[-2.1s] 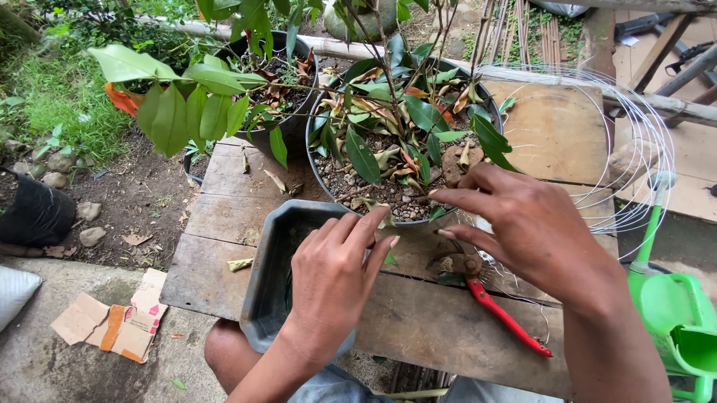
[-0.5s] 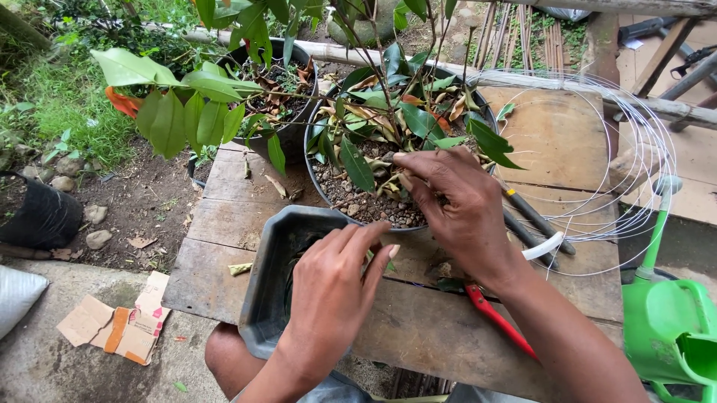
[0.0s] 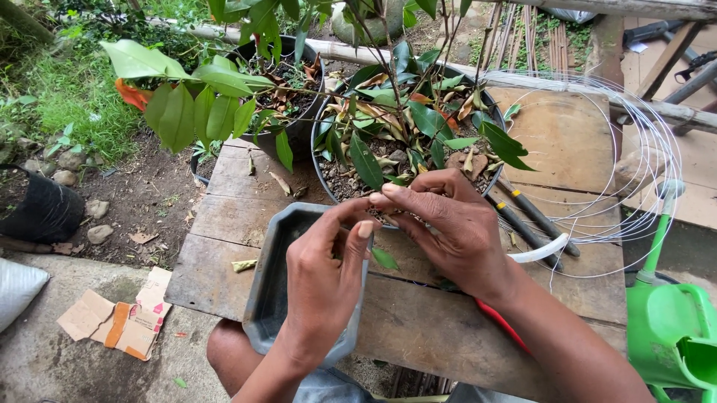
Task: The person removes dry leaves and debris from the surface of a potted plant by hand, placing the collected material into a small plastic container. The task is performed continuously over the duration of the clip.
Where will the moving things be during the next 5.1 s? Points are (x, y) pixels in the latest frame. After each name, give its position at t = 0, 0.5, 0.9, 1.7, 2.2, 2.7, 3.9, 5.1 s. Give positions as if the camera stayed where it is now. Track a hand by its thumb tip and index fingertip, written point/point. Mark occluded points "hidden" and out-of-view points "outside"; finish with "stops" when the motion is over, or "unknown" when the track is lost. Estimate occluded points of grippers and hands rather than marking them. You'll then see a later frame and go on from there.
gray plastic container: (300, 280) (300, 280) (313, 281) (307, 286) (303, 298) (310, 300) (307, 295) (314, 295)
left hand: (367, 224)/(371, 204) (370, 230)/(371, 221) (296, 272)/(294, 263) (323, 313)/(330, 304) (309, 324)/(315, 310) (323, 268)/(321, 250) (301, 304)/(294, 289) (307, 305)/(307, 291)
right hand: (393, 215)/(392, 186) (384, 232)/(382, 204) (397, 218)/(382, 197) (404, 202)/(402, 188) (389, 232)/(384, 206) (389, 217)/(382, 200) (334, 299)/(311, 283) (402, 231)/(392, 210)

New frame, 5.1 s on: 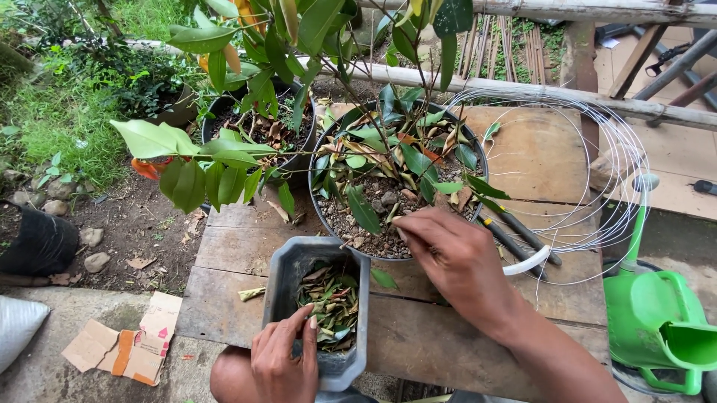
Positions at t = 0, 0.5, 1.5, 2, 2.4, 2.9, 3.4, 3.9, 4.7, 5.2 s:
glossy green leaf: (466, 156) (466, 156) (466, 156) (466, 156) (466, 156) (464, 160) (355, 317) (312, 304) stops
left hand: (312, 319)/(311, 305) (308, 317)/(298, 297) (323, 318)/(321, 308) (296, 321)/(289, 294) (324, 320)/(327, 308) (323, 322)/(325, 310) (309, 306)/(305, 287) (337, 322)/(334, 297) (333, 329)/(332, 305) (333, 331)/(332, 308)
right hand: (404, 241)/(392, 222) (370, 316)/(350, 303) (481, 208)/(482, 178) (362, 336)/(346, 312) (457, 180)/(455, 173) (464, 185)/(478, 172) (382, 325)/(386, 320) (464, 254)/(462, 236) (426, 168)/(425, 154) (426, 161)/(427, 150)

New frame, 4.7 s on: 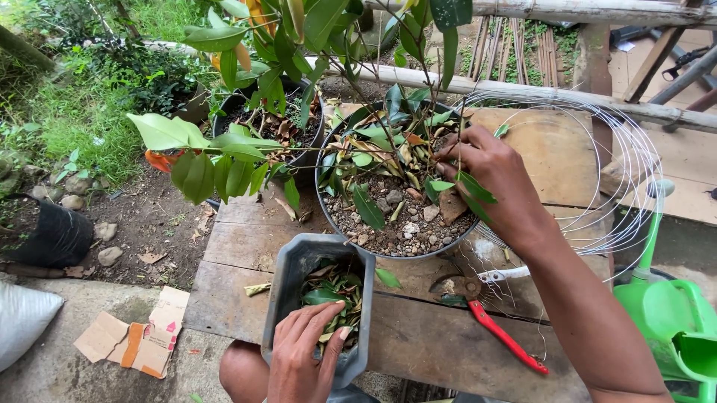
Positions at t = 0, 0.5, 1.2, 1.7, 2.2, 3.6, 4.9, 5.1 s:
left hand: (344, 327)/(343, 303) (344, 328)/(343, 305) (334, 330)/(330, 291) (339, 327)/(337, 306) (333, 328)/(332, 310) (298, 303)/(296, 292) (379, 164)/(389, 140) (387, 162)/(396, 150)
right hand: (440, 170)/(439, 156) (440, 162)/(441, 151) (393, 332)/(381, 316) (498, 216)/(504, 203) (424, 147)/(429, 133) (361, 310)/(347, 295) (403, 241)/(394, 226) (404, 238)/(394, 225)

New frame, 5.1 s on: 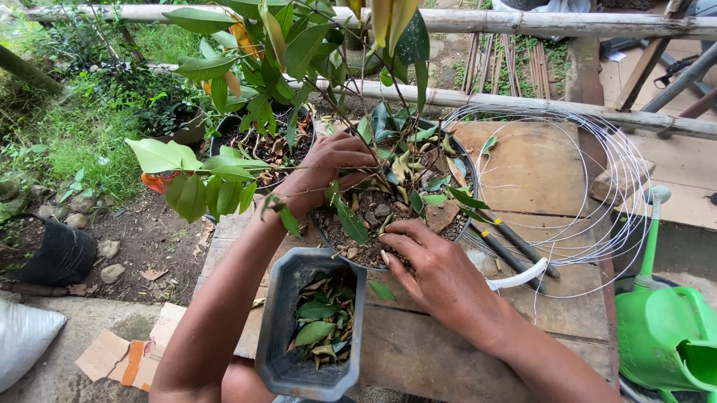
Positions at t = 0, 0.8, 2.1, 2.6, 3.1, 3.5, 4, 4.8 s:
bunch of green and dry leaves: hidden (355, 168) (307, 144) (282, 185) (266, 237) (312, 272) (333, 273) (383, 221)
left hand: (373, 179)/(381, 167) (372, 175)/(375, 160) (309, 131)/(304, 128) (274, 178)/(269, 174) (276, 229)/(268, 222) (330, 262)/(314, 256) (315, 271)/(310, 255) (416, 248)/(370, 218)
right hand: (388, 254)/(378, 241) (388, 256)/(380, 243) (390, 255)/(384, 244) (388, 253)/(381, 243) (379, 256)/(373, 244) (341, 309)/(335, 251) (370, 277)/(346, 258) (417, 217)/(417, 192)

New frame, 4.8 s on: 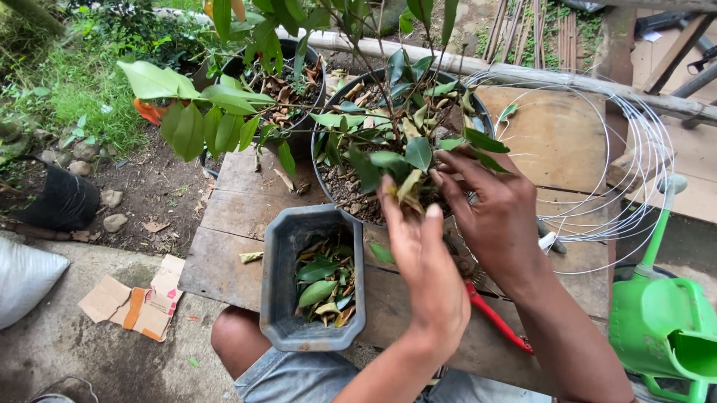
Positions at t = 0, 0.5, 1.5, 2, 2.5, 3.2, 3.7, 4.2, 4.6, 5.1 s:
gray plastic container: (313, 278) (313, 278) (327, 270) (328, 271) (328, 271) (328, 271) (339, 269) (342, 262) stops
bunch of green and dry leaves: (401, 177) (417, 183) (417, 183) (417, 183) (425, 187) (449, 231) (340, 260) (340, 260) (340, 260) hidden
thin dry yellow leaf: hidden hidden (427, 298) (427, 298) (427, 298) (427, 298) (415, 306) (403, 314) (393, 321) hidden
left hand: (434, 207)/(386, 175) (415, 231)/(409, 202) (318, 267)/(305, 251) (426, 253)/(404, 214) (409, 222)/(400, 210) (411, 231)/(411, 220) (312, 279)/(308, 265) (388, 297)/(375, 271) (377, 307)/(362, 270) (400, 266)/(397, 241)
right hand: (437, 176)/(440, 150) (454, 191)/(461, 183) (388, 230)/(389, 215) (447, 211)/(446, 187) (457, 208)/(447, 188) (499, 267)/(486, 253) (400, 290)/(376, 265) (418, 313)/(426, 327) (416, 321)/(420, 317) (453, 227)/(445, 210)

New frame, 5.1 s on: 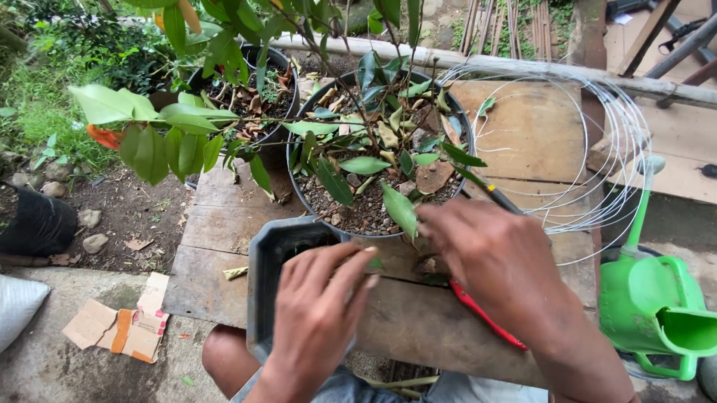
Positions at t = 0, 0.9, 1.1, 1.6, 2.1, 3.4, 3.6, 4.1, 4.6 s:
pale green leaf: (399, 209) (400, 244) (356, 279) (305, 298) hidden hidden hidden hidden hidden
small bunch of dark green leaves: hidden hidden hidden hidden hidden (269, 193) (287, 237) (298, 304) (298, 304)
long light green leaf: (310, 128) (310, 128) (310, 128) (310, 128) (310, 128) (294, 170) (286, 176) stops
left hand: (378, 275)/(373, 250) (369, 246)/(358, 249) (351, 271)/(344, 274) (289, 296)/(278, 275) (277, 181)/(291, 163) (287, 205)/(265, 157) (293, 227)/(265, 181) (293, 271)/(275, 243) (279, 273)/(279, 242)
right hand: (428, 232)/(420, 214) (417, 242)/(414, 232) (373, 287)/(368, 275) (332, 300)/(313, 286) (396, 218)/(361, 195) (369, 199)/(359, 175) (364, 203)/(356, 182) (352, 269)/(345, 254) (330, 286)/(314, 267)

